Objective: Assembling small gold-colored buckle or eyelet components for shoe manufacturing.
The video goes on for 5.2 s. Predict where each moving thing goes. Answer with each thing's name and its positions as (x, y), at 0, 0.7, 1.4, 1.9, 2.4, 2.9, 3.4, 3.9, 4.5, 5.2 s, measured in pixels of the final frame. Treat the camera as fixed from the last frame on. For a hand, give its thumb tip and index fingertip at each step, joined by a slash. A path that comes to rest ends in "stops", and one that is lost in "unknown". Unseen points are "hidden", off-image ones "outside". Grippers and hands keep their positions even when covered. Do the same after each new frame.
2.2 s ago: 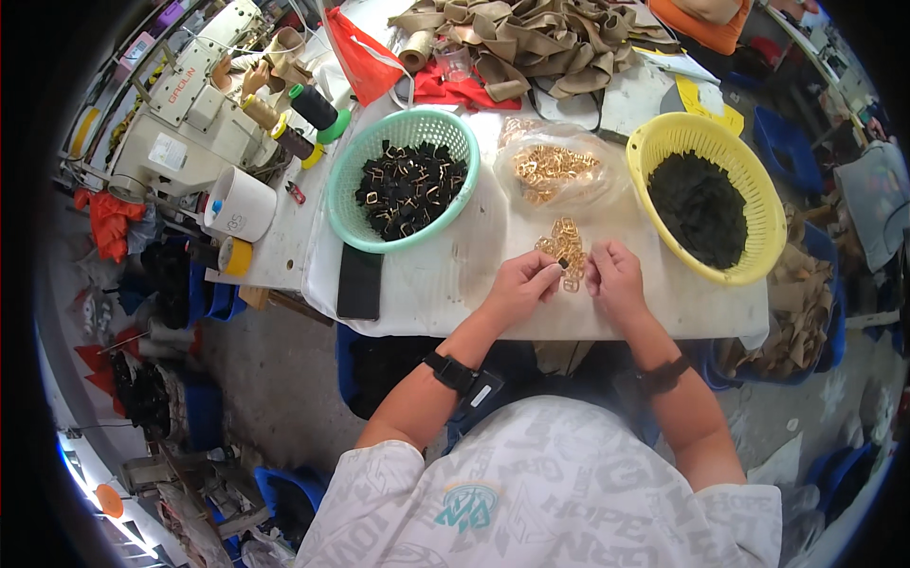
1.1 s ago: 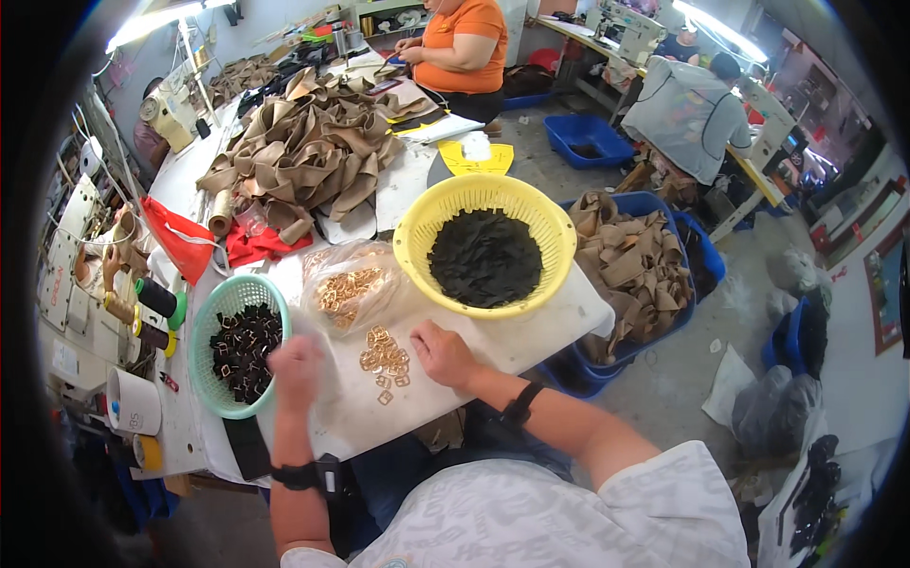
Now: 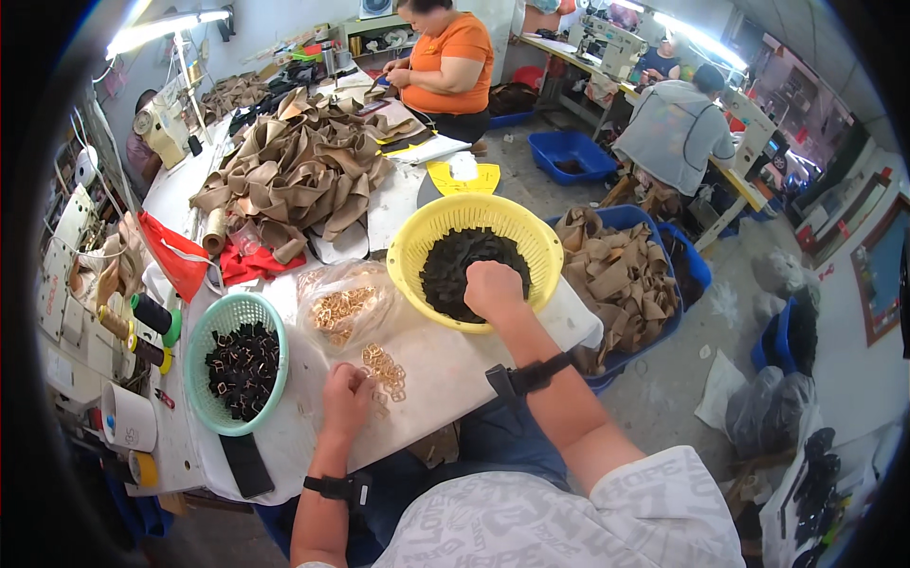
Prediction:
short black strap: hidden (377, 355) (385, 345) (387, 357) (398, 346) (402, 355) (395, 354) stops
left hand: (369, 382)/(362, 377) (357, 374)/(360, 377) (380, 380)/(382, 380) (370, 383)/(371, 382) (375, 380)/(377, 368) stops
right hand: (478, 285)/(478, 285) (385, 362)/(380, 353) (390, 354)/(385, 352) (394, 361)/(384, 354) (401, 358)/(392, 350) (405, 357)/(395, 353) stops

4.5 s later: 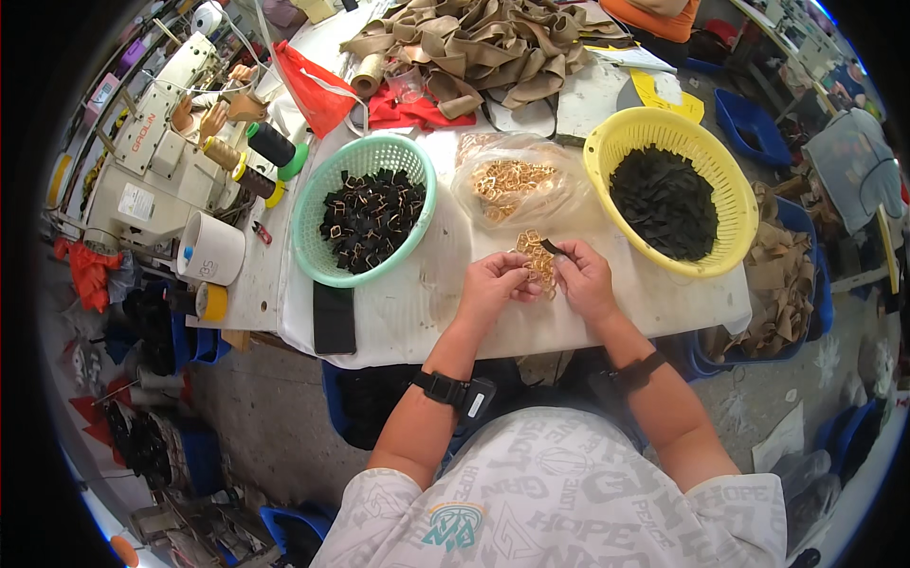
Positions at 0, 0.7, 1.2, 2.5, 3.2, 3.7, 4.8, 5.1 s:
short black strap: (552, 248) (546, 250) (544, 252) (540, 272) (543, 271) (543, 275) (552, 286) (553, 287)
small gold buckle: (528, 264) (528, 264) (527, 264) (535, 271) (539, 271) (536, 277) stops
right hand: (559, 258)/(551, 252) (555, 258)/(550, 256) (552, 260)/(548, 256) (544, 274)/(549, 275) (548, 269)/(544, 268) (545, 277)/(540, 271) (541, 294)/(535, 277) (542, 295)/(543, 277)

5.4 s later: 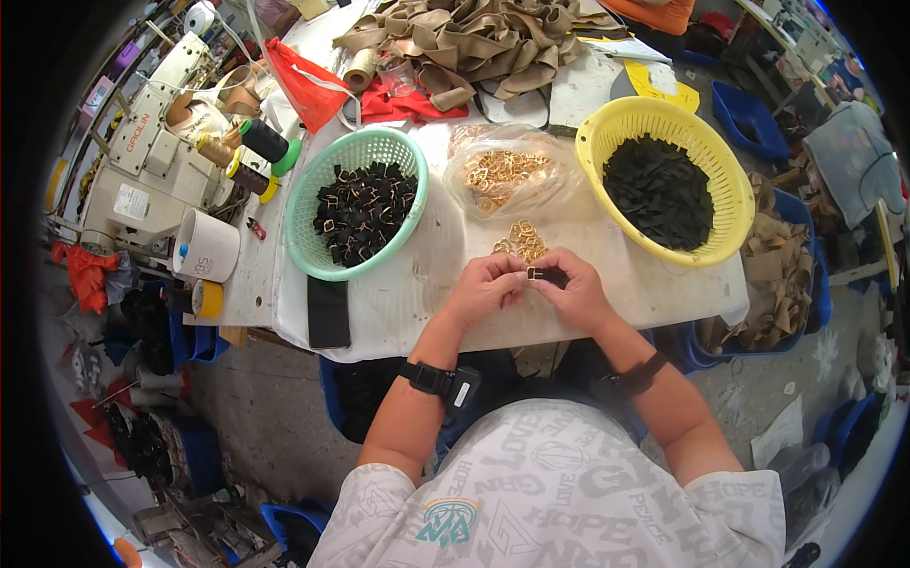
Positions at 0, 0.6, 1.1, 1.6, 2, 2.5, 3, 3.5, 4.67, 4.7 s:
short black strap: (547, 275) (547, 276) (535, 270) stops
right hand: (537, 284)/(537, 268) (536, 286)/(535, 271) (540, 279)/(533, 268) (553, 266)/(539, 260) (556, 261)/(543, 256) (545, 268)/(537, 263) unknown

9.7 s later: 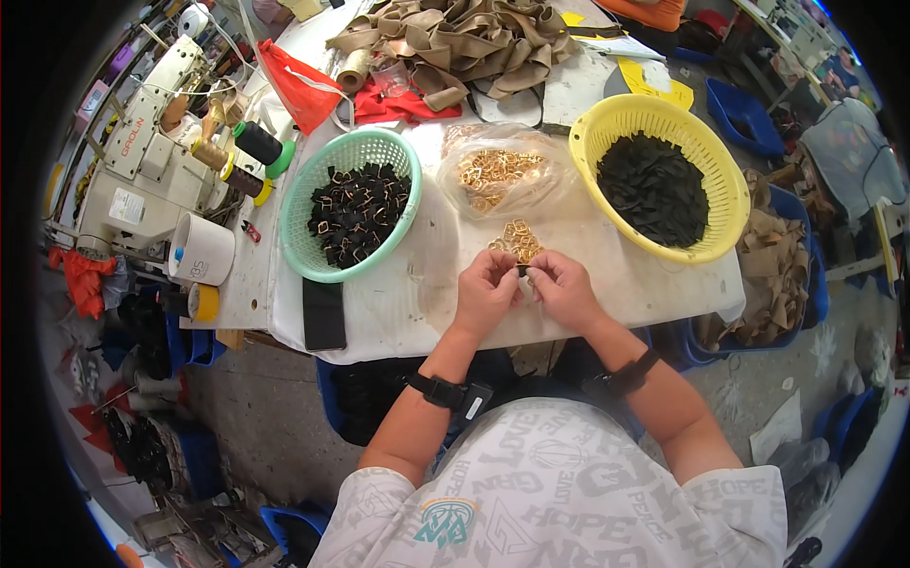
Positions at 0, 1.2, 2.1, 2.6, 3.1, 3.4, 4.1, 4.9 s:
short black strap: (522, 270) (524, 268) (523, 271) (525, 275) (529, 271) (494, 248) (497, 247) (519, 264)
small gold buckle: (522, 271) (524, 268) (523, 271) (527, 276) (531, 270) (496, 245) (498, 244) (521, 264)
left hand: (514, 268)/(517, 263) (516, 272)/(523, 261) (517, 274)/(521, 270) (526, 282)/(526, 281) (526, 278)/(526, 288) (496, 252)/(504, 262) (497, 252)/(505, 262) (517, 273)/(516, 279)
right hand: (532, 270)/(531, 271) (536, 266)/(535, 270) (530, 274)/(530, 273) (541, 280)/(538, 276) (540, 273)/(536, 270) (547, 249)/(541, 234) (530, 237)/(520, 229) (514, 279)/(518, 262)

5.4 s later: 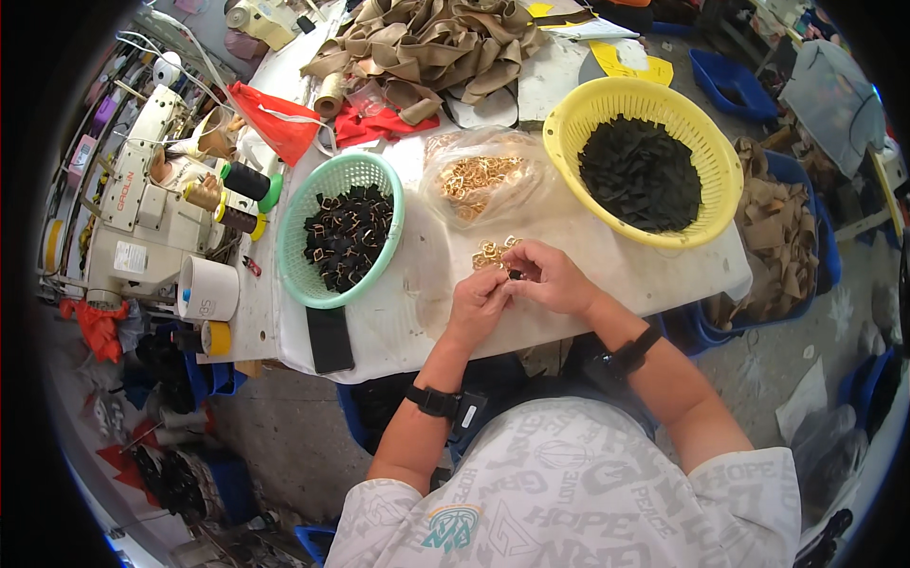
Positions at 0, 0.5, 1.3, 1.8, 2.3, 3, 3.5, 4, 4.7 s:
small gold buckle: (515, 273) (521, 280) (525, 286) (523, 281) (516, 270) (523, 279) (523, 271) (309, 230) hidden
left hand: (513, 282)/(514, 288) (510, 292)/(518, 284) (511, 301)/(518, 289) (513, 295)/(517, 287) (515, 283)/(516, 286) (516, 287)/(522, 289) (518, 278)/(519, 277) (307, 232)/(308, 226) (462, 239)/(458, 242)
right hand: (510, 286)/(515, 270) (512, 292)/(519, 277) (516, 292)/(525, 278) (515, 290)/(526, 275) (520, 286)/(519, 257) (530, 270)/(532, 275) (529, 267)/(531, 267) (544, 235)/(547, 239) (554, 220)/(556, 231)

